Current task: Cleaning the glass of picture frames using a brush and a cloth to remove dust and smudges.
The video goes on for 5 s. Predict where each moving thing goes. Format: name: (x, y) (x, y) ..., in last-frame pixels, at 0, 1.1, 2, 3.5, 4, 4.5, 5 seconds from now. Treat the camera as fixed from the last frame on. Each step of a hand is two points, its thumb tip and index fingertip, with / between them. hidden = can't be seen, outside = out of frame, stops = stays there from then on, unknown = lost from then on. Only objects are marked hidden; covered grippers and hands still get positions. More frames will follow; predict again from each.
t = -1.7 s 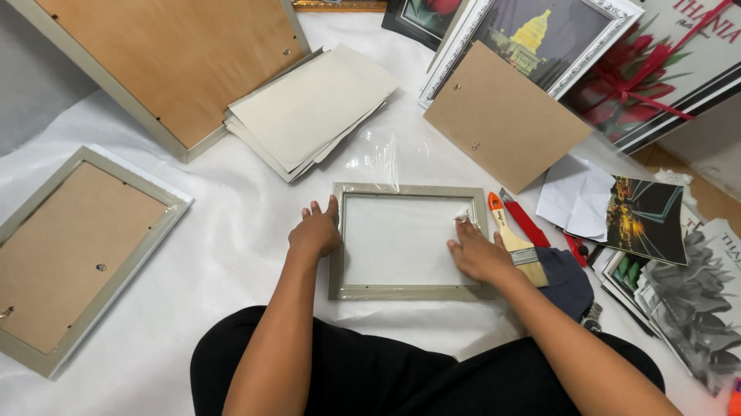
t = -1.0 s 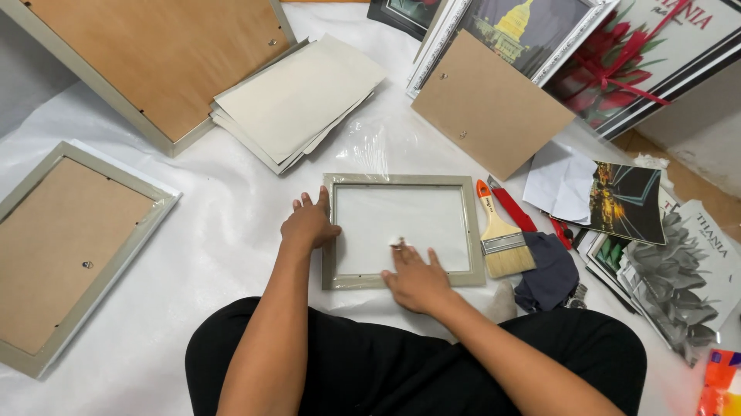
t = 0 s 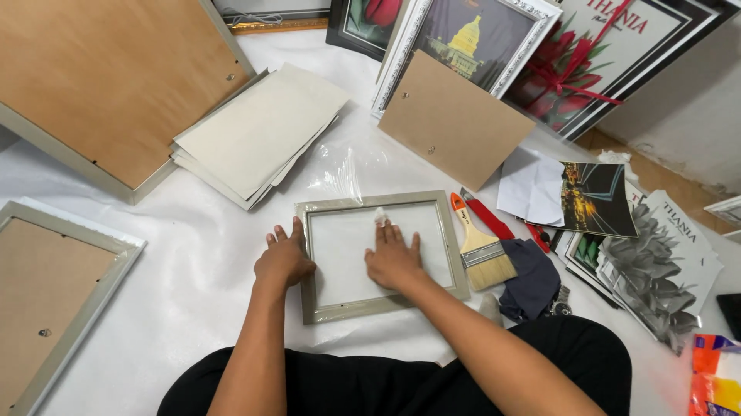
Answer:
crumpled white tissue: (382, 217) (432, 268) (383, 261) (413, 280) (421, 215) (416, 274) (349, 247)
left hand: (309, 268)/(294, 220) (308, 269)/(292, 220) (378, 258)/(376, 255) (326, 269)/(301, 243) (307, 272)/(296, 239) (298, 265)/(293, 239) (300, 269)/(294, 239)
right hand: (369, 250)/(381, 226) (434, 266)/(444, 246) (392, 257)/(385, 248) (424, 287)/(421, 291) (429, 218)/(424, 221) (424, 281)/(420, 283) (354, 259)/(351, 254)

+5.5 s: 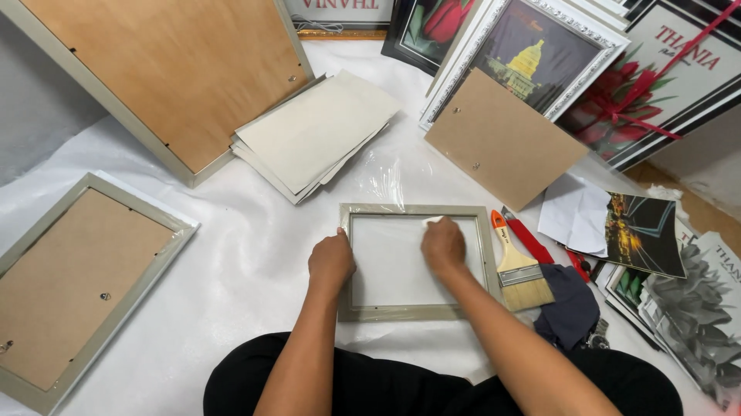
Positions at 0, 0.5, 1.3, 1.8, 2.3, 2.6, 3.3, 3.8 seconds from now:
crumpled white tissue: (431, 222) (374, 240) (454, 263) (463, 242) (457, 282) (466, 245) (464, 221) (458, 240)
left hand: (340, 257)/(336, 234) (341, 257)/(338, 232) (360, 268)/(342, 226) (362, 268)/(340, 229) (366, 282)/(330, 230) (363, 287)/(333, 239) (369, 265)/(317, 219) (369, 261)/(316, 219)
right hand: (432, 227)/(434, 233) (384, 259)/(373, 248) (448, 298)/(453, 271) (449, 271)/(459, 249) (436, 313)/(454, 290) (438, 274)/(461, 249) (448, 253)/(457, 251) (463, 276)/(457, 255)

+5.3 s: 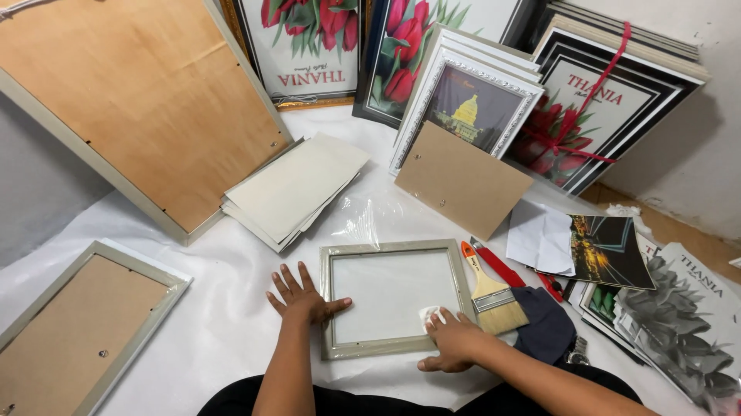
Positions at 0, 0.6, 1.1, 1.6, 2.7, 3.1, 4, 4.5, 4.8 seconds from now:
crumpled white tissue: (430, 315) (410, 252) (407, 309) (392, 313) (373, 323) (365, 267) (341, 290) (360, 267) (428, 261)
left hand: (352, 299)/(299, 264) (352, 298)/(300, 264) (356, 298)/(310, 253) (436, 355)/(402, 317) (413, 370)/(378, 329) (399, 292)/(368, 271) (385, 312)/(351, 293) (406, 273)/(365, 267) (454, 294)/(436, 267)
right hand: (419, 366)/(429, 327) (392, 283)/(407, 260) (402, 353)/(404, 319) (459, 323)/(455, 318) (440, 315)/(433, 315) (442, 318)/(435, 317) (445, 323)/(443, 326) (443, 313)/(441, 318) (463, 289)/(462, 293)

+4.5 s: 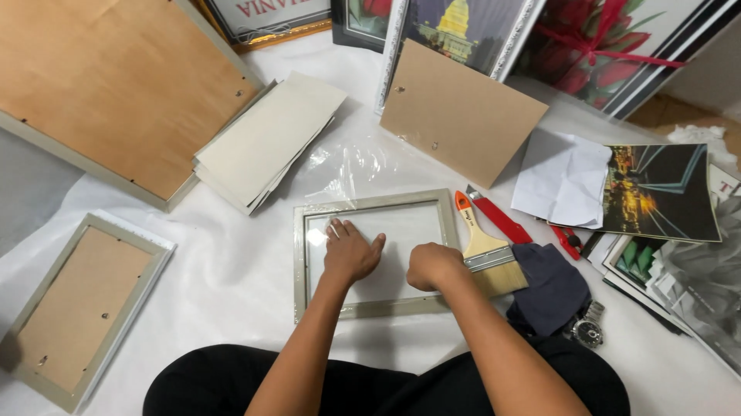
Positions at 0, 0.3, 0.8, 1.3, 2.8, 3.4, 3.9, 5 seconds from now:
crumpled white tissue: (335, 226) (412, 215) (368, 228) (311, 261) (359, 281) (393, 267) (315, 257) (315, 232)
left hand: (384, 231)/(345, 224) (440, 251)/(424, 221) (397, 248)/(378, 232) (350, 271)/(323, 263) (411, 299)/(374, 282) (433, 288)/(405, 269) (361, 263)/(323, 258) (354, 246)/(325, 233)
right hand: (425, 273)/(426, 277) (446, 247)/(451, 250) (438, 240)/(430, 236) (431, 248)/(421, 240) (425, 246)/(416, 233) (428, 249)/(419, 240) (431, 254)/(426, 239) (434, 239)/(429, 224)

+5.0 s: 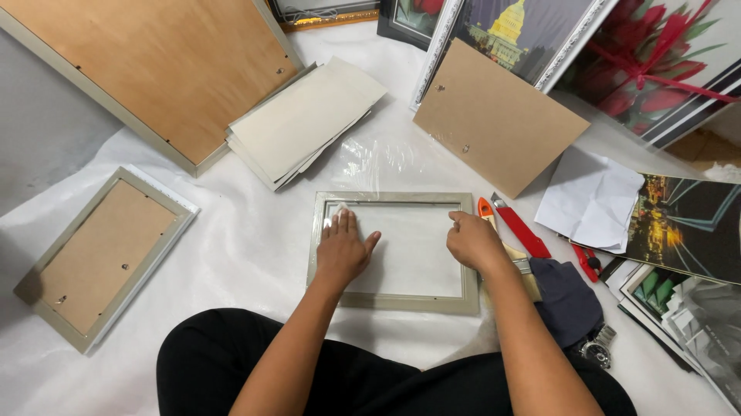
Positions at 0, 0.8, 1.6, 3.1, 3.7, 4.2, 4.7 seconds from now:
crumpled white tissue: (340, 213) (394, 251) (397, 265) (455, 206) (460, 219) (454, 232) (445, 266)
left hand: (379, 230)/(350, 215) (410, 287)/(403, 254) (439, 317)/(429, 274) (450, 224)/(451, 215) (450, 256)/(455, 227) (461, 271)/(452, 242) (466, 294)/(445, 270)
right hand: (459, 234)/(454, 219) (454, 284)/(452, 269) (450, 310)/(445, 296) (463, 262)/(463, 268) (471, 242)/(473, 248) (472, 245)/(477, 234) (464, 262)/(469, 247)

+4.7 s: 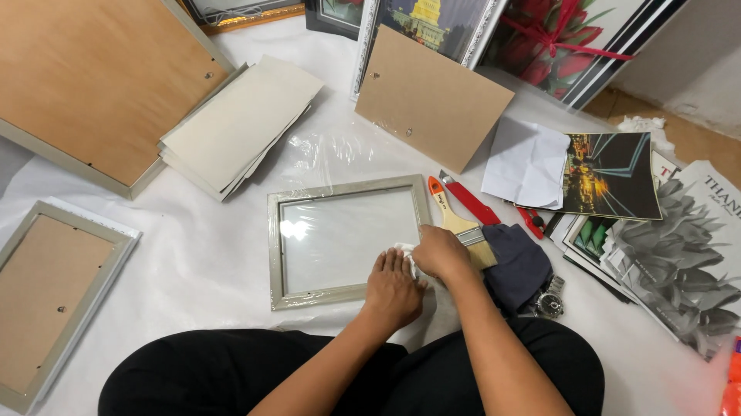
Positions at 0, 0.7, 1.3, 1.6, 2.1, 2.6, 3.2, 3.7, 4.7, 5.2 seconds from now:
crumpled white tissue: (404, 257) (389, 216) (378, 266) (373, 212) (367, 221) (367, 275) (347, 201) (344, 254) (319, 213) (312, 216)
left hand: (428, 280)/(405, 260) (401, 238)/(385, 219) (404, 295)/(377, 270) (391, 230)/(368, 213) (387, 246)/(365, 225) (391, 307)/(364, 275) (366, 224)/(348, 205) (371, 281)/(350, 258) (357, 229)/(327, 218) (352, 233)/(321, 222)
right hand: (422, 249)/(425, 234) (423, 250)/(423, 241) (421, 259)/(424, 252) (421, 257)/(422, 251) (418, 252)/(419, 242) (408, 271)/(396, 247) (401, 265)/(392, 248) stops

